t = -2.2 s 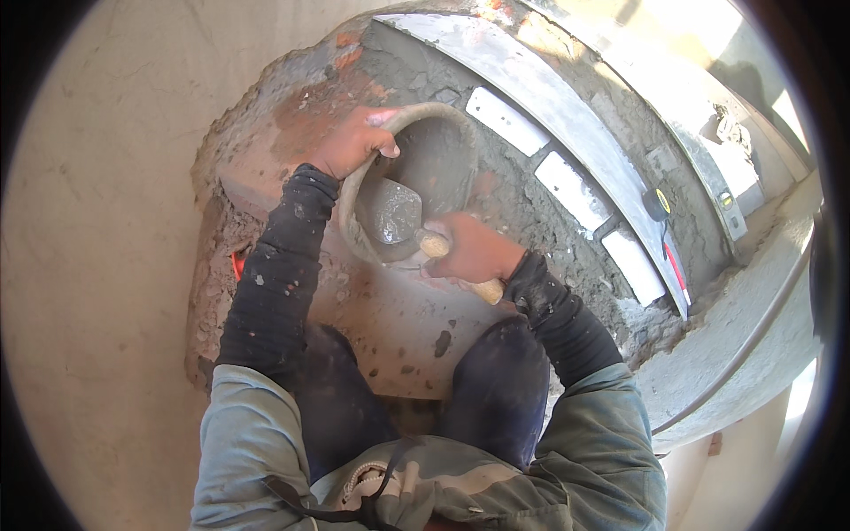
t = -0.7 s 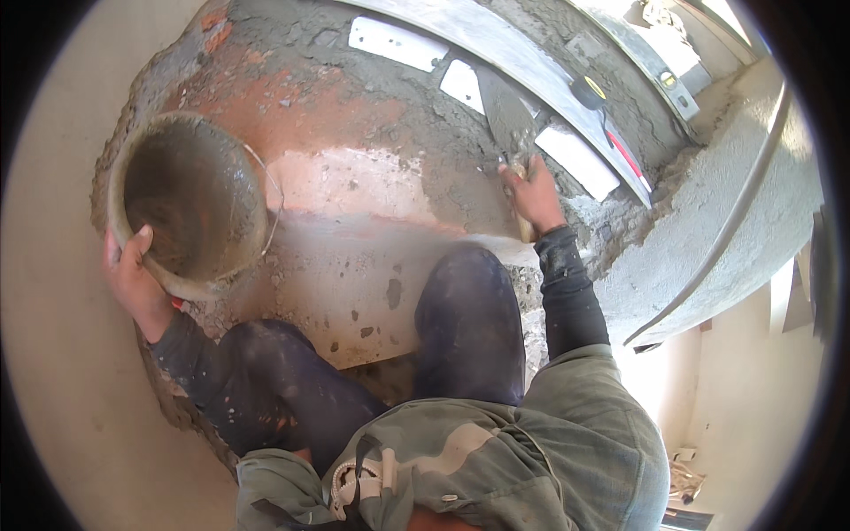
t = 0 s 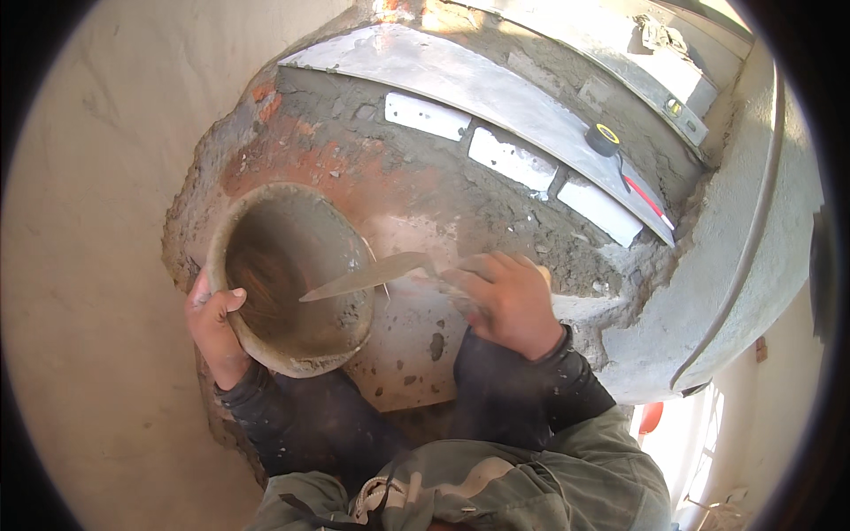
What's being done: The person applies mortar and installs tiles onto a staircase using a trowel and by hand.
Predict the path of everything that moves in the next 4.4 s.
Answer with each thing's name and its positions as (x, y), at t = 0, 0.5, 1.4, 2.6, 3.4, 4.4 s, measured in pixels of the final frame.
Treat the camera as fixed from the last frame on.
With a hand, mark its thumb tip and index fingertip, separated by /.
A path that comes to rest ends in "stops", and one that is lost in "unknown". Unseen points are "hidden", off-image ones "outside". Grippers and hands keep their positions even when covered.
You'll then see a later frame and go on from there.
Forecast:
near-empty mortar bucket: (292, 279) (276, 336) (510, 160) hidden (605, 497) (666, 485)
wooden-handled pointed trowel: (405, 269) (310, 314) (425, 357) (584, 517) (516, 506) (508, 505)
left hand: (236, 297)/(233, 245) (214, 376)/(210, 331) (340, 363)/(347, 311) (204, 529)/(213, 491) outside outside
right hand: (467, 307)/(455, 280) (418, 275)/(428, 248) (497, 349)/(484, 356) outside/(608, 530) (520, 525)/(526, 520) outside

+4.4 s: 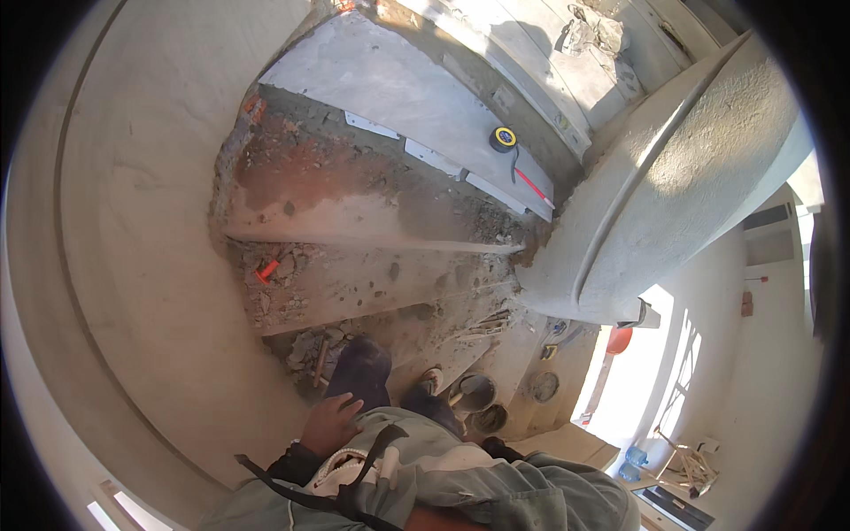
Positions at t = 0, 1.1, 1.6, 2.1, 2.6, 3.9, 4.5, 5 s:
left hand: (360, 430)/(361, 405) (318, 331)/(305, 339) (308, 165)/(301, 136) (340, 122)/(330, 106) (345, 243)/(328, 232) (276, 222)/(275, 220) (410, 270)/(408, 269) (358, 371)/(352, 360)
right hand: (461, 448)/(460, 438) (478, 380)/(480, 387) (477, 246)/(486, 237) (498, 202)/(504, 211) (445, 267)/(466, 249) (430, 408)/(426, 406) (392, 478)/(397, 477) (404, 464)/(407, 465)

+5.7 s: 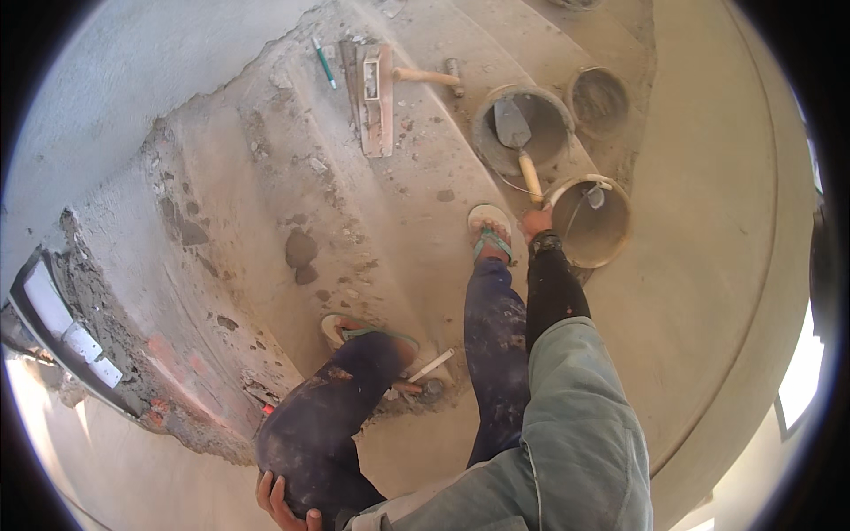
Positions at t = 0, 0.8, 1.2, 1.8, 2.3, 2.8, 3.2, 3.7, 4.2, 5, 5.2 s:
wooden-handled pointed trowel: (519, 147) (542, 235) (547, 406) (44, 334) (24, 289) (33, 277) (32, 288) (43, 312) (38, 293) (40, 288) (44, 313)
left hand: (316, 510)/(278, 478) outside/(299, 504) outside (256, 523)/(237, 487) (148, 426)/(147, 400) (122, 430)/(125, 407) (134, 420)/(138, 401) (129, 408)/(134, 390) (121, 394)/(129, 375) (105, 402)/(108, 379) (109, 390)/(112, 369)
right hand: (519, 216)/(520, 209) (545, 222)/(566, 209) (574, 358)/(564, 356) (99, 438)/(75, 414) (31, 364)/(24, 350) (33, 335)/(27, 322) (33, 341)/(25, 329) (44, 367)/(35, 356) (43, 344)/(34, 333) (48, 336)/(42, 324) (52, 368)/(49, 353)

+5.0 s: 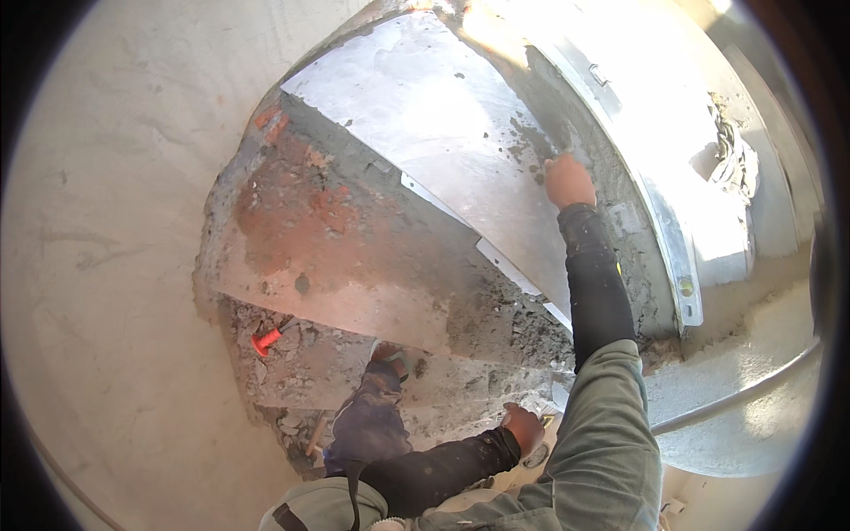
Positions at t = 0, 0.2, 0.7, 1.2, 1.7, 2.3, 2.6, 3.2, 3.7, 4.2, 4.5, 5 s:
wooden-handled pointed trowel: (564, 143) (554, 148) (543, 140) (503, 78) (472, 49) (454, 28) (443, 42) (387, 118) (452, 48) (511, 125) (551, 194) (562, 196)
left hand: (530, 437)/(529, 432) (527, 430)/(525, 424) (531, 406)/(529, 402) (526, 381)/(524, 380) (530, 366)/(529, 365) unknown
right hand: (551, 164)/(563, 164) (547, 167)/(551, 168) (567, 141)/(563, 151) (519, 84)/(522, 98) (488, 60)/(491, 63) (454, 34)/(464, 39) (454, 88)/(464, 69) (401, 128)/(393, 129) (455, 48)/(454, 49) (519, 122)/(513, 124) (561, 195)/(550, 194) (580, 217)/(581, 215)

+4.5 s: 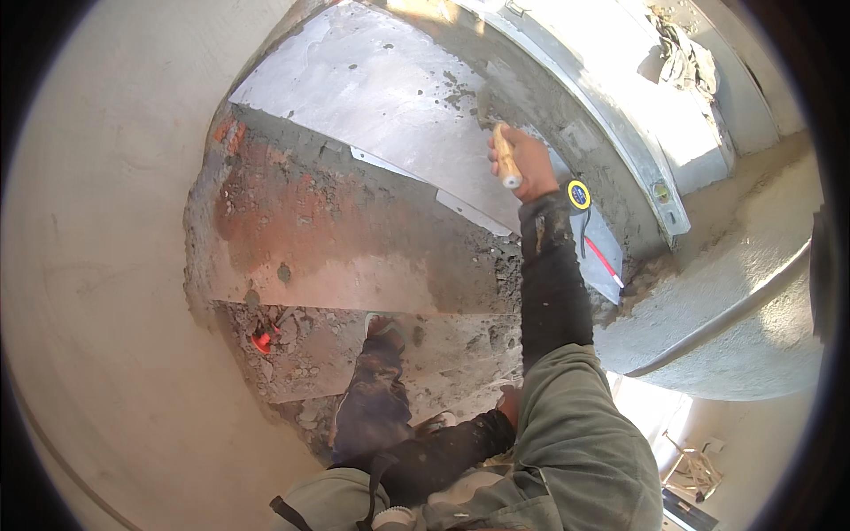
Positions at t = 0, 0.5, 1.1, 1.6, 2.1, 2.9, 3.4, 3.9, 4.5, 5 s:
wooden-handled pointed trowel: (495, 130) (511, 132) (345, 219) (549, 190) (534, 165) (599, 300) (604, 288) (609, 219) (556, 185) (493, 436)
black and yellow tape measure: (575, 196) (575, 196) (575, 196) (575, 195) (557, 208) (483, 340) (482, 339) (460, 327) (454, 319) (442, 333)
left hand: (526, 412)/(524, 407) (531, 419)/(530, 413) (529, 423)/(529, 416) (527, 435)/(528, 426) (551, 374)/(544, 342) (471, 314)/(477, 320) (469, 312)/(475, 317) (444, 300)/(451, 301) (434, 291)/(443, 292) (426, 308)/(437, 310)
right hand: (504, 128)/(495, 131) (534, 148)/(537, 147) (404, 237)/(395, 218) (566, 210)/(586, 198) (545, 227)/(563, 202) (582, 307)/(580, 318) (595, 290)/(584, 294) (607, 217)/(597, 207) (553, 187)/(537, 186) (488, 455)/(493, 454)

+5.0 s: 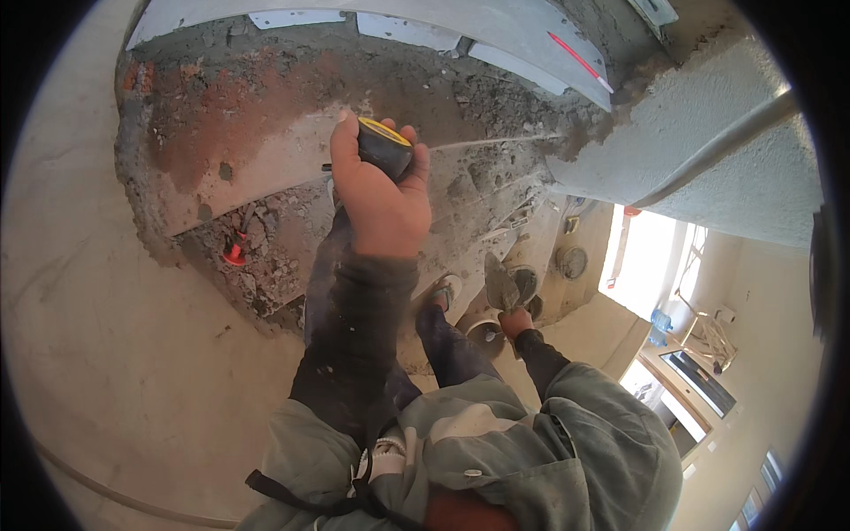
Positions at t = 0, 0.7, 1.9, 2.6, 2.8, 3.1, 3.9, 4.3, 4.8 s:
near-empty mortar bucket: (523, 283) (523, 283) (523, 283) (514, 284) (527, 297) (548, 312) (544, 293) stops
wooden-handled pointed trowel: (503, 292) (494, 391) (505, 320) (532, 318) (568, 324) (588, 335) (533, 344) (557, 320) (578, 287)
black and yellow tape measure: (382, 147) (465, 190) (486, 347) (519, 325) (538, 315) (563, 298) (607, 285) (593, 269) (574, 277)
left hand: (347, 116)/(370, 122) (475, 159)/(468, 165) (482, 366)/(492, 330) (518, 343)/(521, 310) (538, 333)/(540, 301) (562, 315)/(566, 284) (607, 298)/(608, 274) (595, 280)/(591, 259) (575, 276)/(567, 266)
right hand: (503, 315)/(508, 313) (486, 403)/(482, 407) (491, 321)/(489, 318) (531, 303)/(527, 304) (565, 309)/(562, 312) (581, 322)/(581, 326) (526, 352)/(523, 353) (549, 323)/(545, 322) (571, 284)/(568, 286)

